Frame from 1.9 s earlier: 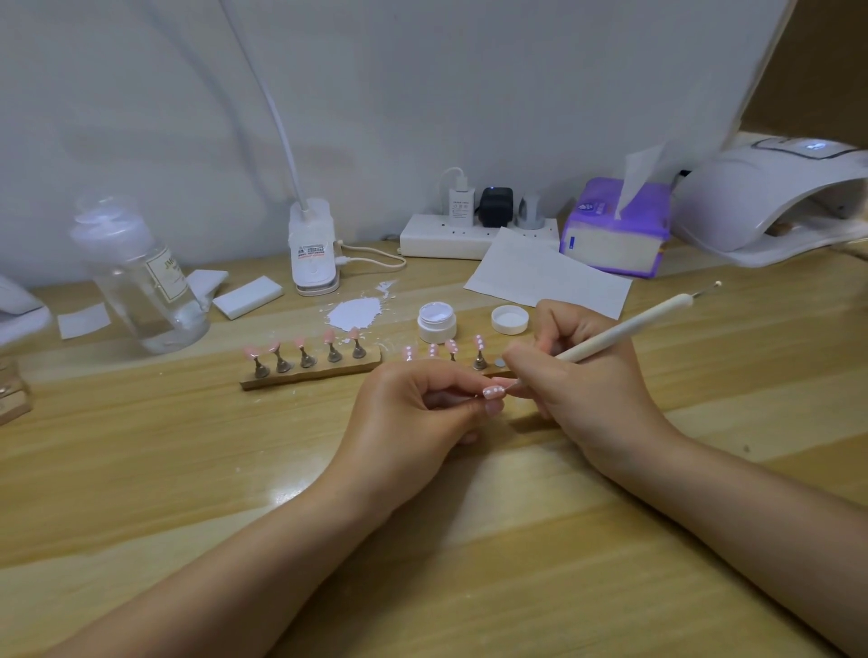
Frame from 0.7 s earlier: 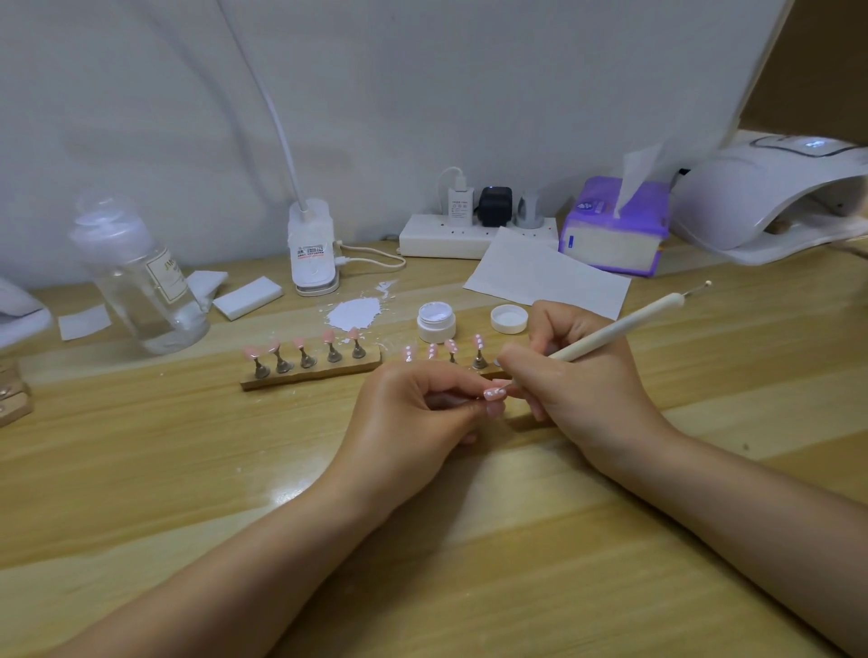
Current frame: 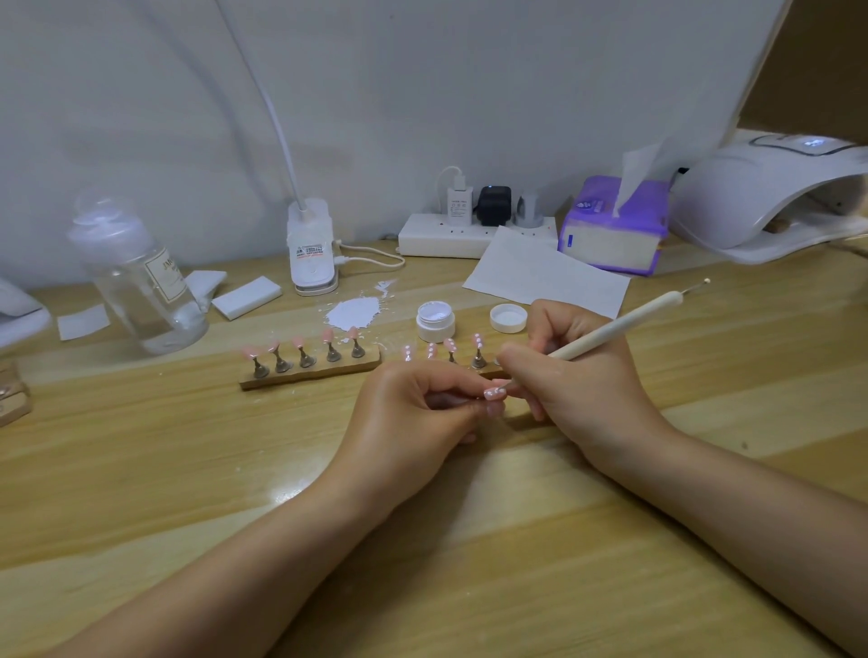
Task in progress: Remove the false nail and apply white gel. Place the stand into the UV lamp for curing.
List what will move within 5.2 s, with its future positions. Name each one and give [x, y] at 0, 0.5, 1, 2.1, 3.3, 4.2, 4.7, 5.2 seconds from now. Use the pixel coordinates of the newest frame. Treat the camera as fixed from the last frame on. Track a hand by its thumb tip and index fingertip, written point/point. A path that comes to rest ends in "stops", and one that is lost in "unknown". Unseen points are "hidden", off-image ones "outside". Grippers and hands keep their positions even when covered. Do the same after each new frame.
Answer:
white dotting pen: [608, 331] [604, 331] [606, 331] [606, 334] [603, 332] [617, 376] [579, 392] [614, 342]
dotted pink false nail on metal holder: [495, 393] [495, 393] [495, 393] [497, 395] [497, 394] [471, 356] [468, 348] [512, 301]
left hand: [501, 404]/[516, 400] [504, 405]/[518, 398] [506, 404]/[520, 398] [505, 405]/[526, 394] [504, 405]/[524, 396] [497, 376]/[507, 344] [484, 373]/[493, 342] [496, 369]/[497, 354]
right hand: [500, 355]/[543, 366] [488, 355]/[539, 368] [497, 353]/[544, 366] [485, 353]/[537, 365] [486, 351]/[542, 364] [474, 323]/[536, 317] [460, 362]/[505, 325] [503, 310]/[555, 285]

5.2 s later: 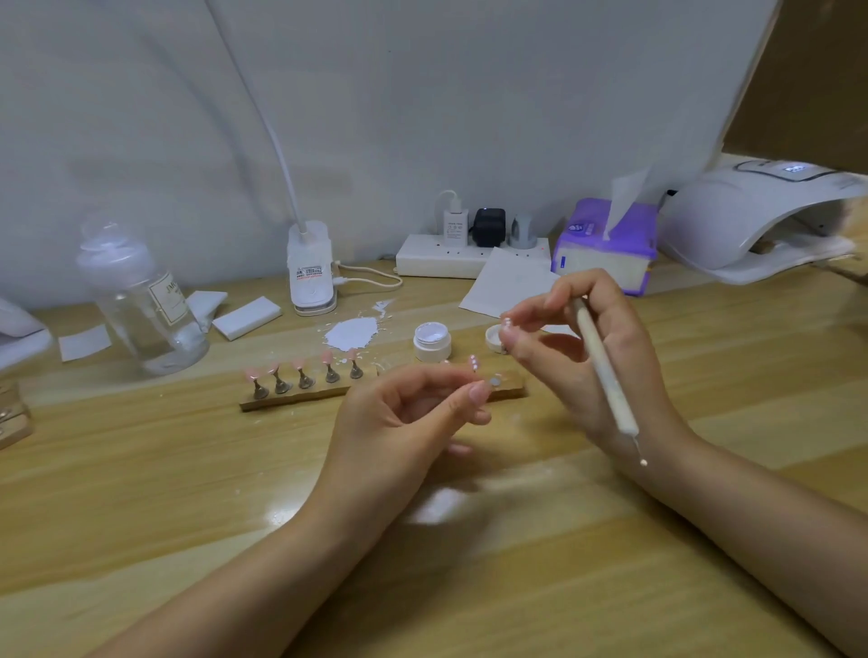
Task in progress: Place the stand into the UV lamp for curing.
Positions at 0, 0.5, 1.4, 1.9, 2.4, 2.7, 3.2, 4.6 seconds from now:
white dotting pen: [604, 366] [571, 380] [549, 394] [492, 381] stops
dotted pink false nail on metal holder: [506, 326] [494, 367] [494, 362] [522, 303] [709, 239] [749, 230] [767, 240] [769, 234]
wooden stand with dotted nails: [458, 395] [458, 395] [449, 383] [483, 333] [685, 271] [745, 257] [763, 256] [755, 257]
wooden stand with pink nails: hidden hidden hidden hidden hidden hidden [787, 234] outside
left hand: [490, 393]/[492, 378] [398, 336]/[400, 300] [427, 373]/[429, 307] [449, 353]/[447, 287] [639, 307]/[624, 296] [724, 280]/[726, 291] [762, 267]/[767, 275] [756, 267]/[769, 264]
right hand: [497, 335]/[546, 312] [487, 366]/[513, 344] [542, 341]/[502, 317] [546, 337]/[515, 309] [776, 256]/[715, 237] [814, 236]/[802, 221] [794, 243]/[792, 240] [854, 253]/[844, 278]

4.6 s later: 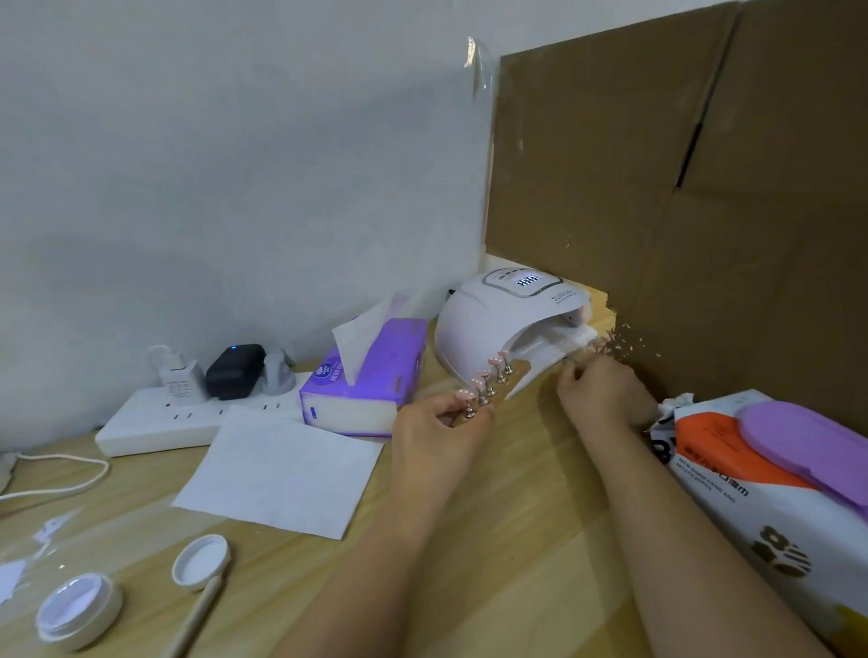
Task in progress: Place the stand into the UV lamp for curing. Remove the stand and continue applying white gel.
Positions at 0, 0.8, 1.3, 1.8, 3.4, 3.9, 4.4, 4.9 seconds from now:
white dotting pen: [194, 620] [194, 620] [194, 620] [194, 620] [194, 620] [194, 620] [194, 620] [205, 654]
dotted pink false nail on metal holder: [500, 361] [526, 356] hidden hidden hidden hidden hidden hidden
wooden stand with dotted nails: [491, 389] [513, 388] [540, 373] [529, 360] hidden [518, 362] hidden hidden
left hand: [491, 403]/[490, 410] [510, 402]/[514, 398] [543, 390]/[543, 387] [533, 382]/[531, 375] [523, 266]/[511, 249] outside/[53, 396] outside outside
right hand: [584, 358]/[585, 377] [537, 351]/[537, 365] [585, 347]/[567, 341] [544, 361]/[541, 360] [539, 347]/[524, 352] [568, 308]/[559, 312] [173, 370]/[226, 469] outside

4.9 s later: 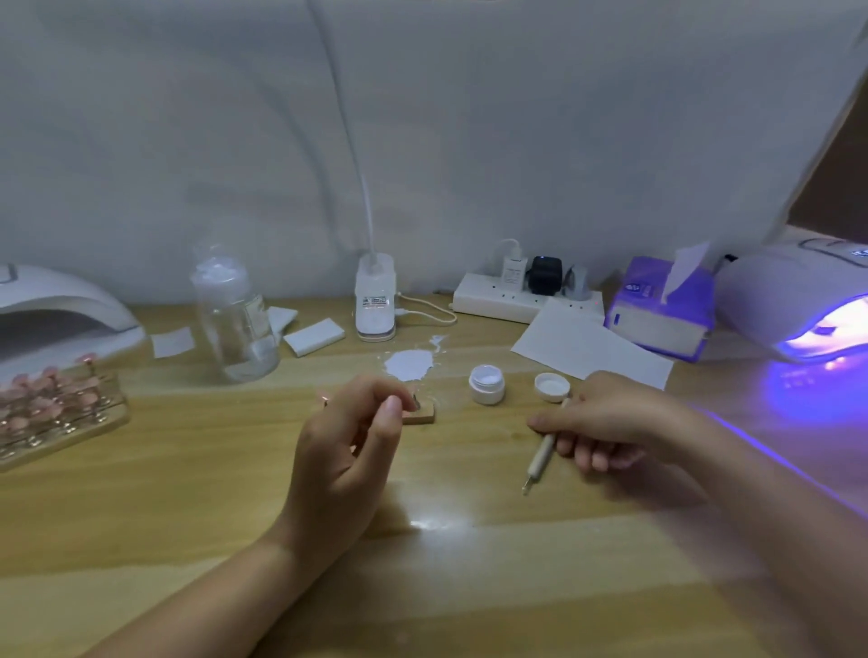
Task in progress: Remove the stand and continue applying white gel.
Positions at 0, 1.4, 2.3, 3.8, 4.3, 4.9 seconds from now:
white dotting pen: [547, 445] [575, 351] [592, 352] [531, 335] [523, 337] [523, 338]
wooden stand with plain pink nails: [376, 414] [395, 416] [496, 428] stops
pink false nail on metal holder: [325, 400] [347, 401] [448, 409] [441, 402] stops
left hand: [397, 394]/[419, 415] [365, 423]/[371, 378] [464, 425]/[461, 415] [453, 404]/[448, 407] [457, 406]/[452, 409] [463, 408]/[454, 409]
right hand: [523, 423]/[558, 449] [523, 313]/[534, 361] [550, 309]/[537, 343] [484, 320]/[513, 352] [488, 330]/[509, 357] [490, 334]/[507, 357]

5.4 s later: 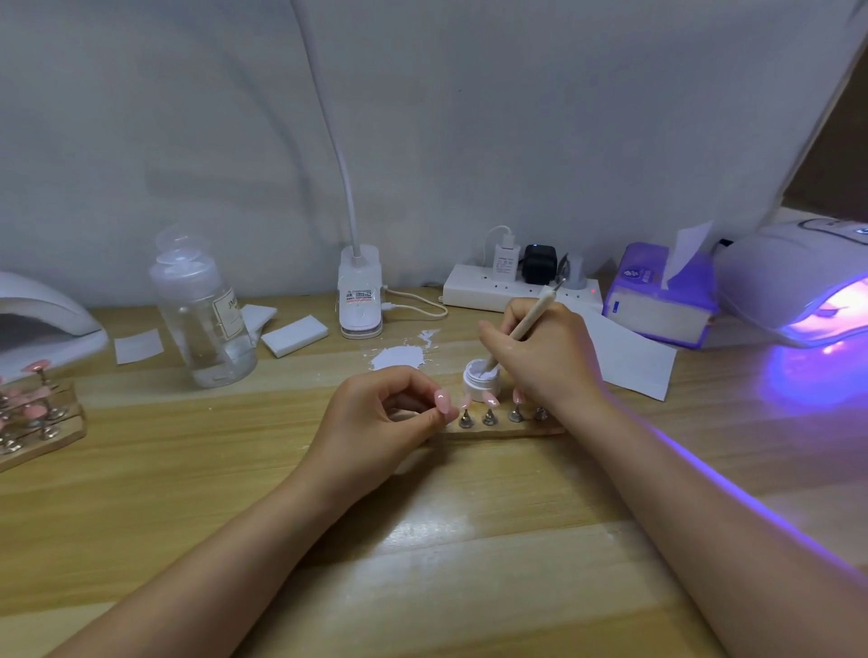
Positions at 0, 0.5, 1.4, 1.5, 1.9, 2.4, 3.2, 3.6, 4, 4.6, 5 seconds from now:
white dotting pen: [521, 330] [523, 330] [523, 330] [523, 330] [525, 328] [585, 277] [637, 404] [614, 407] [607, 405] stops
pink false nail on metal holder: [442, 402] [441, 402] [438, 403] [439, 403] [438, 403] [439, 393] [492, 436] [495, 451] stops
left hand: [458, 413]/[452, 414] [454, 408]/[451, 414] [449, 402]/[447, 410] [450, 403]/[448, 411] [451, 404]/[451, 409] [446, 394]/[448, 403] [501, 449]/[506, 451] [497, 461]/[506, 465] [496, 463]/[502, 469] stops
right hand: [487, 325]/[507, 351] [487, 324]/[509, 352] [483, 320]/[508, 351] [484, 319]/[509, 350] [482, 313]/[507, 345] [539, 241]/[519, 268] [511, 369]/[544, 390] [492, 379]/[545, 421] [498, 401]/[544, 427] stops

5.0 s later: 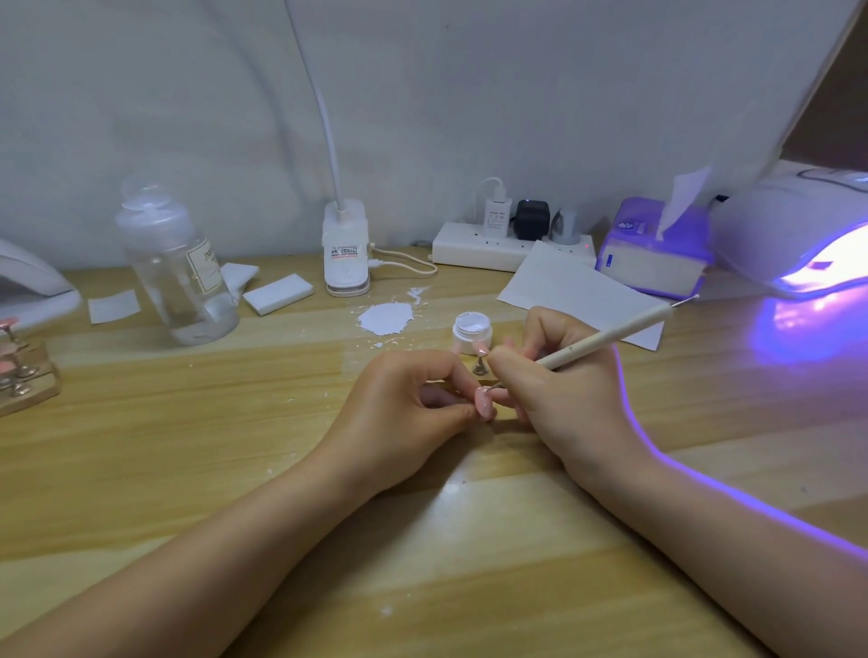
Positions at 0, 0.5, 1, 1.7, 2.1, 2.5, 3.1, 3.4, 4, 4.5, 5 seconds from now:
white dotting pen: [594, 342] [594, 342] [593, 344] [594, 343] [594, 342] [594, 342] [594, 342] [593, 342] [606, 340] [619, 360] [597, 346]
right hand: [482, 349]/[532, 369] [484, 347]/[533, 370] [481, 349]/[533, 370] [483, 349]/[533, 369] [486, 350]/[537, 370] [483, 349]/[533, 368] [486, 350]/[535, 370] [486, 348]/[533, 368] [497, 339]/[545, 364] [486, 324]/[518, 357] [483, 358]/[527, 387]

